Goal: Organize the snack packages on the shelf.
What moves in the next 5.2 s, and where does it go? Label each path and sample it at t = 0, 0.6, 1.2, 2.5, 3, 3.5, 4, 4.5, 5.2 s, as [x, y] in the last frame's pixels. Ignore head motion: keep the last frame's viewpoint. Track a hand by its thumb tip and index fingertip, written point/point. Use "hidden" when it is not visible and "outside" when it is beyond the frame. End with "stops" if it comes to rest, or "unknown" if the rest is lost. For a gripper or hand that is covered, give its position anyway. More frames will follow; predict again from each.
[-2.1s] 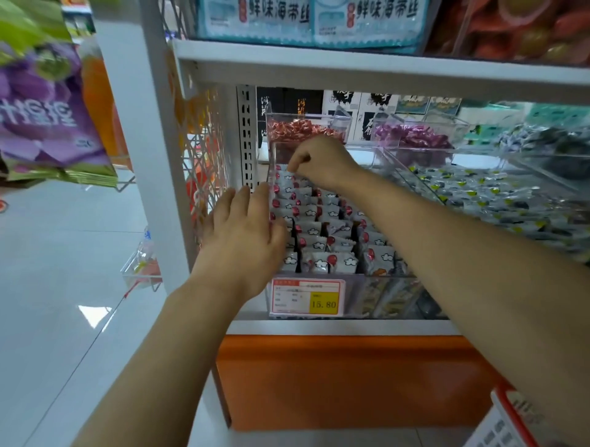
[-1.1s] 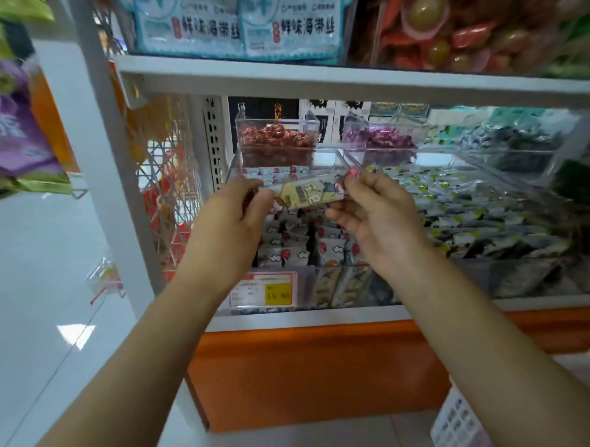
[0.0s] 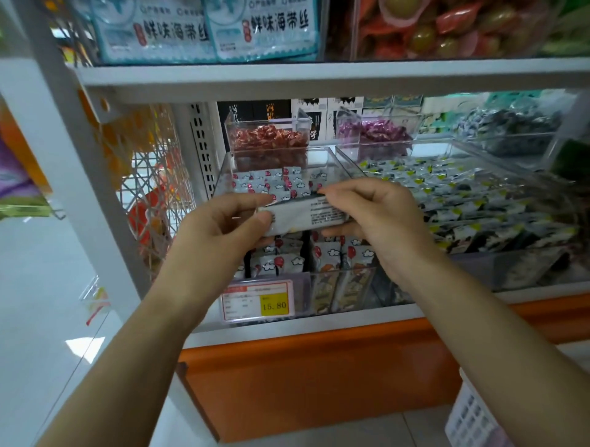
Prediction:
small cartoon-printed snack packet: [301, 215] [289, 232] [300, 220] [319, 185] [248, 173] [233, 201] hidden hidden hidden
small cartoon-printed snack packet: hidden hidden hidden hidden hidden hidden [239, 179] [236, 175] [300, 202]
left hand: [267, 211]/[278, 193] [259, 206]/[263, 223] [279, 224]/[278, 187] [271, 206]/[253, 197] [258, 216]/[244, 189] [227, 219]/[208, 185] [232, 220]/[209, 186] [233, 222]/[211, 183] [257, 207]/[261, 219]
right hand: [324, 194]/[317, 197] [310, 202]/[304, 206] [329, 200]/[323, 215] [326, 172]/[337, 158] [237, 180]/[244, 166] [227, 204]/[238, 209] [239, 162]/[238, 169] [231, 160]/[233, 163] [343, 181]/[336, 184]

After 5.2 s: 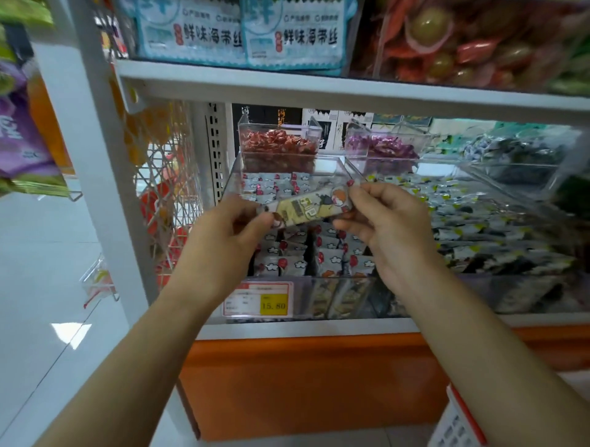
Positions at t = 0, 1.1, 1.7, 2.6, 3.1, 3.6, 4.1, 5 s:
small cartoon-printed snack packet: [309, 206] [312, 214] [320, 233] [309, 215] [328, 189] [287, 162] [254, 165] hidden
left hand: [268, 207]/[270, 220] [282, 209]/[280, 204] [303, 224]/[291, 218] [286, 218]/[302, 214] [283, 208]/[263, 173] [289, 208]/[266, 203] [245, 204]/[222, 170] [246, 215]/[226, 175]
right hand: [352, 190]/[345, 193] [338, 204]/[335, 189] [338, 206]/[334, 217] [343, 197]/[330, 210] [335, 181]/[343, 179] [292, 150]/[304, 149] [244, 173]/[253, 161] [244, 171]/[249, 175]

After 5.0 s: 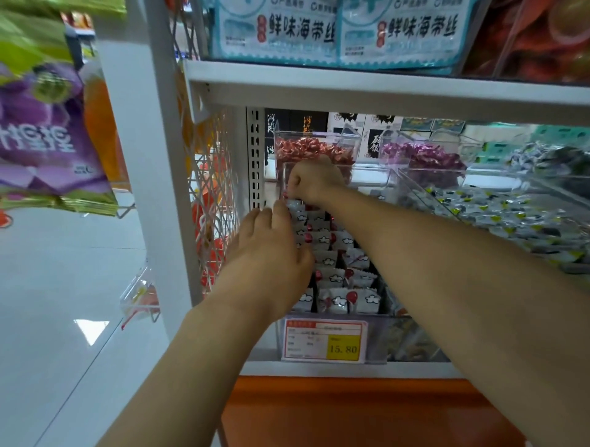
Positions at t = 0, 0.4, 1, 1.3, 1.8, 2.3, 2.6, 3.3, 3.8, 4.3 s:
small cartoon-printed snack packet: [294, 205] [344, 174] [412, 241] [391, 237] [403, 244] [409, 260] [420, 267] [408, 260] [415, 206] [409, 184]
left hand: [304, 237]/[280, 190] [308, 227]/[280, 186] [360, 235]/[365, 242] [329, 220]/[341, 242] [352, 250]/[363, 239] [373, 260]/[375, 221] [390, 264]/[393, 242] [391, 267]/[373, 214] [368, 218]/[340, 192] [349, 201]/[317, 208]
right hand: [288, 184]/[294, 187] [377, 149]/[375, 152] [469, 225]/[455, 233] [440, 251]/[437, 238] [463, 231]/[455, 237] [441, 244]/[431, 236] [448, 235]/[447, 257] [446, 233]/[433, 246] [434, 193]/[434, 200] [431, 169]/[435, 180]

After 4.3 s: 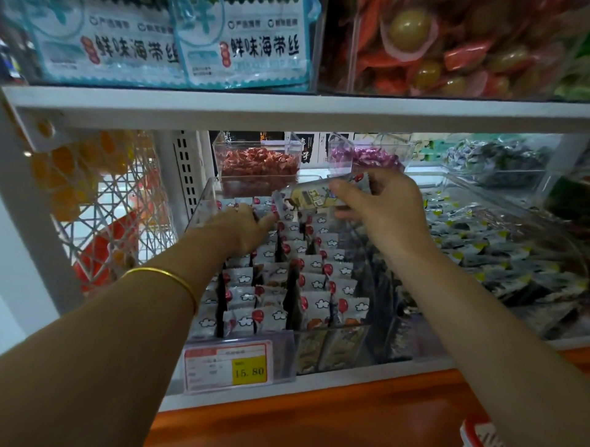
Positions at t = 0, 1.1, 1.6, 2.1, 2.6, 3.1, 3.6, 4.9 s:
small cartoon-printed snack packet: [319, 194] [223, 209] hidden hidden hidden hidden hidden hidden
small cartoon-printed snack packet: hidden hidden [205, 211] [202, 210] [195, 197] [261, 279] hidden [312, 362]
left hand: [276, 213]/[249, 221] [221, 242]/[193, 202] [218, 241]/[195, 202] [221, 244]/[196, 200] [217, 239]/[191, 200] [241, 239]/[232, 214] [251, 242]/[274, 278] [279, 276]/[281, 283]
right hand: [334, 179]/[344, 189] [214, 212]/[221, 204] [231, 191]/[228, 194] [220, 188]/[226, 186] [225, 165]/[224, 178] [326, 202]/[316, 213] [358, 246]/[352, 248] [326, 250]/[322, 271]

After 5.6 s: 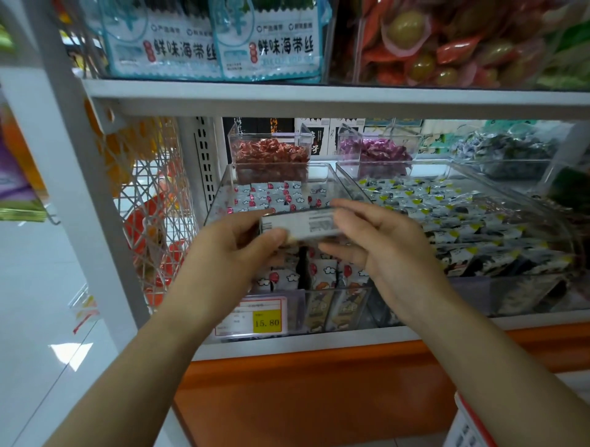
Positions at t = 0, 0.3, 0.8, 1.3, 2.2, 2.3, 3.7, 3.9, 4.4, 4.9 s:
small cartoon-printed snack packet: [301, 225] [323, 197] [325, 162] [286, 152] hidden hidden hidden hidden hidden hidden
small cartoon-printed snack packet: hidden hidden hidden hidden hidden hidden [271, 251] [294, 236] [309, 232] [306, 229]
left hand: [282, 230]/[291, 230] [280, 201]/[273, 184] [286, 192]/[268, 200] [280, 194]/[261, 200] [244, 214]/[231, 187] [245, 212]/[235, 188] [242, 248]/[230, 208] [251, 237]/[246, 216] [262, 221]/[273, 235] [253, 218]/[261, 246]
right hand: [335, 219]/[324, 206] [332, 194]/[331, 193] [328, 158]/[336, 154] [292, 148]/[302, 147] [250, 166]/[243, 170] [259, 167]/[247, 167] [284, 215]/[284, 219] [326, 201]/[324, 204] [348, 217]/[338, 217] [355, 216]/[351, 229]

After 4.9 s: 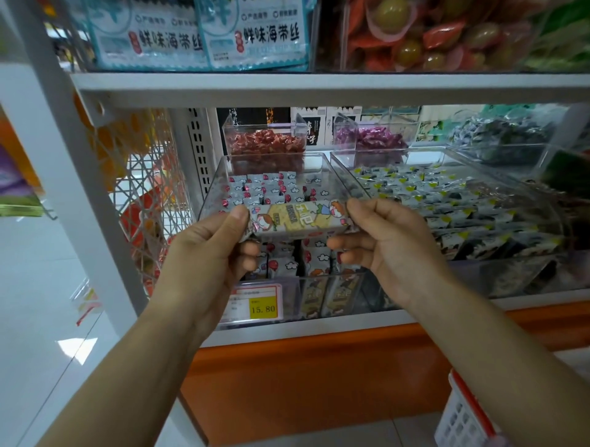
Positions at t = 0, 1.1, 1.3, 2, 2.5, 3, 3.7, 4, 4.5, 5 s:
small cartoon-printed snack packet: [298, 218] [314, 231] [315, 239] [311, 237] [318, 246] [313, 245] [307, 238] [285, 226] [258, 252] [250, 237]
left hand: [245, 207]/[253, 234] [284, 244]/[295, 211] [295, 231]/[287, 224] [306, 248]/[302, 215] [293, 250]/[302, 208] [285, 231]/[293, 214] [278, 245]/[288, 217] [249, 225]/[250, 205] [225, 241]/[237, 216] [223, 239]/[234, 209]
right hand: [346, 204]/[342, 216] [341, 208]/[337, 219] [334, 211]/[329, 224] [339, 210]/[330, 225] [350, 229]/[342, 236] [340, 214]/[336, 221] [341, 208]/[330, 223] [310, 218]/[312, 191] [239, 250]/[252, 232] [258, 216]/[241, 220]

